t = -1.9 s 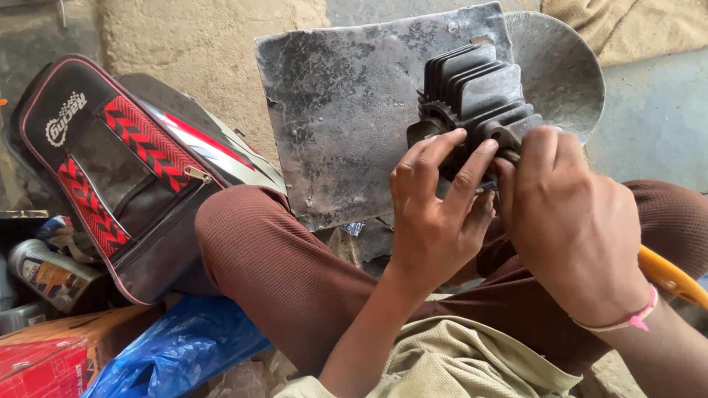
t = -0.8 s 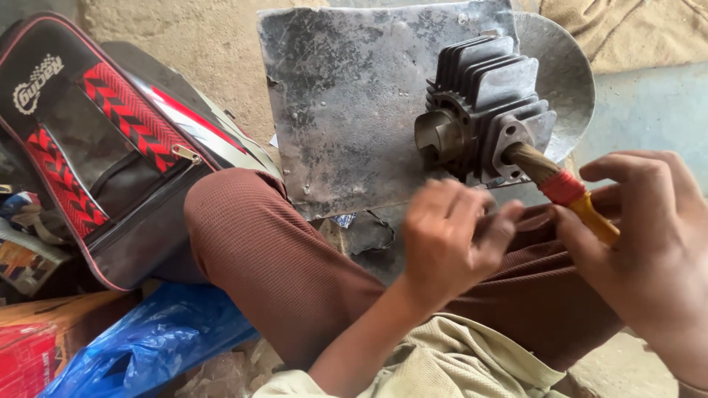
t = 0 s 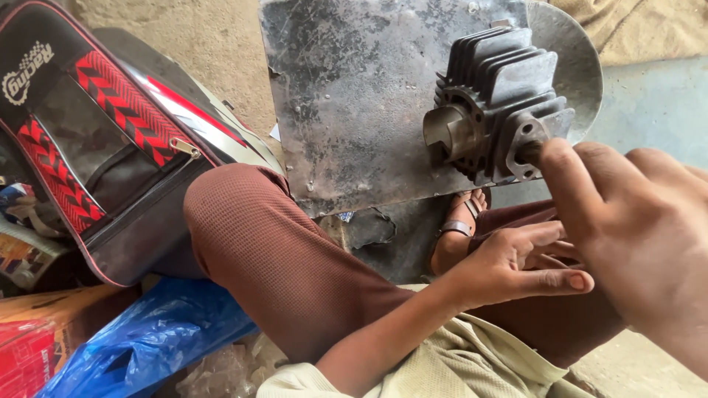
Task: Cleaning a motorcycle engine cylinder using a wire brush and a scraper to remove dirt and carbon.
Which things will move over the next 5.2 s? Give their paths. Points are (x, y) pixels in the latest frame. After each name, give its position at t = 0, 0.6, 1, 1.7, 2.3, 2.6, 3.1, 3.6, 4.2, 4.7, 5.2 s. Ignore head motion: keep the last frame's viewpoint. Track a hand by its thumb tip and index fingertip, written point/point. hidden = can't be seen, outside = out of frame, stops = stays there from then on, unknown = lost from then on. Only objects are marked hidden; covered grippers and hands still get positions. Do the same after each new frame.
yellow-handled brush with red collar: (564, 177) (551, 176) (567, 176) (596, 204) (596, 260) (620, 213) (605, 256) (635, 237) (601, 246) (596, 218) (613, 257)
left hand: (579, 285)/(592, 241) (567, 275)/(584, 219) (578, 282)/(589, 227) (580, 230)/(599, 189) (561, 215)/(612, 195) (579, 227)/(629, 191) (549, 208)/(585, 202) (575, 228)/(625, 205) (578, 238)/(633, 212) (581, 245)/(605, 232) (579, 245)/(648, 226)
right hand: (584, 228)/(557, 146) (577, 218)/(562, 152) (622, 228)/(625, 198) (585, 234)/(615, 194) (624, 276)/(617, 245) (619, 229)/(663, 226) (630, 274)/(625, 249) (616, 284)/(664, 240) (578, 267)/(639, 269) (647, 301)/(649, 275) (603, 288)/(679, 268)

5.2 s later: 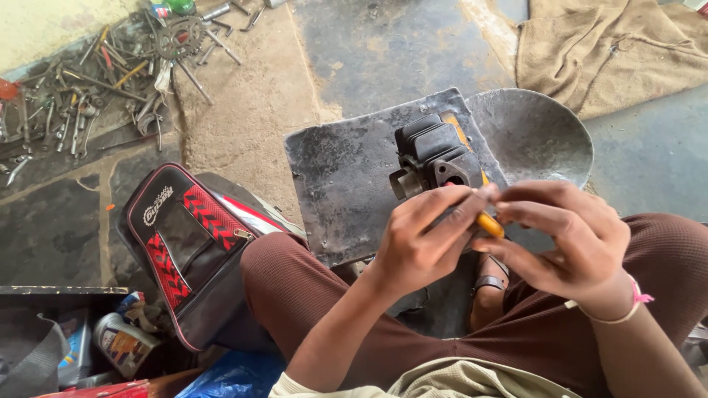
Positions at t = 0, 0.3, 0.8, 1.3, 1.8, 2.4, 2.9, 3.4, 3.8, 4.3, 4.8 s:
yellow-handled brush with red collar: (482, 219) (480, 219) (477, 218) (478, 214) (479, 210) (473, 237) (460, 229) (480, 199) (478, 211) (471, 223) (481, 231)
left hand: (479, 223)/(490, 192) (471, 212)/(469, 166) (483, 226)/(480, 197) (482, 222)/(478, 167) (491, 231)/(492, 203) (469, 222)/(465, 171) (432, 185)/(423, 151) (453, 200)/(451, 173) (475, 224)/(478, 196) (455, 226)/(459, 168) (488, 240)/(482, 205)
right hand: (479, 240)/(507, 210) (506, 230)/(489, 208) (469, 246)/(502, 208) (515, 238)/(482, 216) (478, 236)/(515, 230) (498, 244)/(471, 224) (511, 250)/(474, 232) (496, 227)/(497, 212) (464, 232)/(520, 245) (496, 271)/(461, 245) (463, 259)/(492, 235)

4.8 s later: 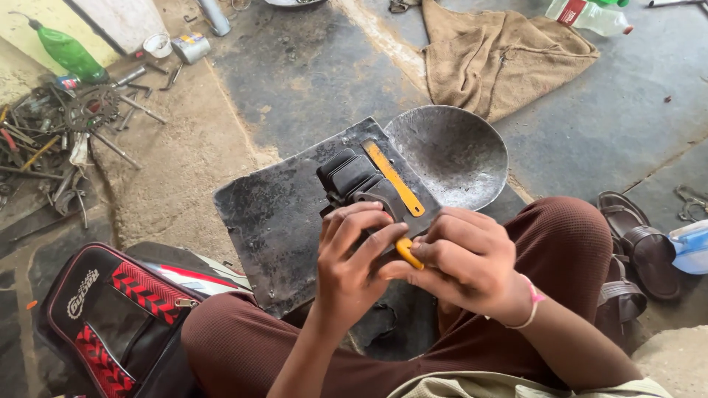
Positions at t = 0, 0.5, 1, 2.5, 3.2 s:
left hand: (413, 255)/(401, 223) (383, 237)/(377, 205) (414, 261)/(404, 227) (410, 251)/(399, 232) (398, 253)/(395, 205)
right hand: (391, 278)/(411, 251) (405, 261)/(382, 230) (392, 275)/(425, 253) (387, 279)/(432, 257) (418, 282)/(388, 268)

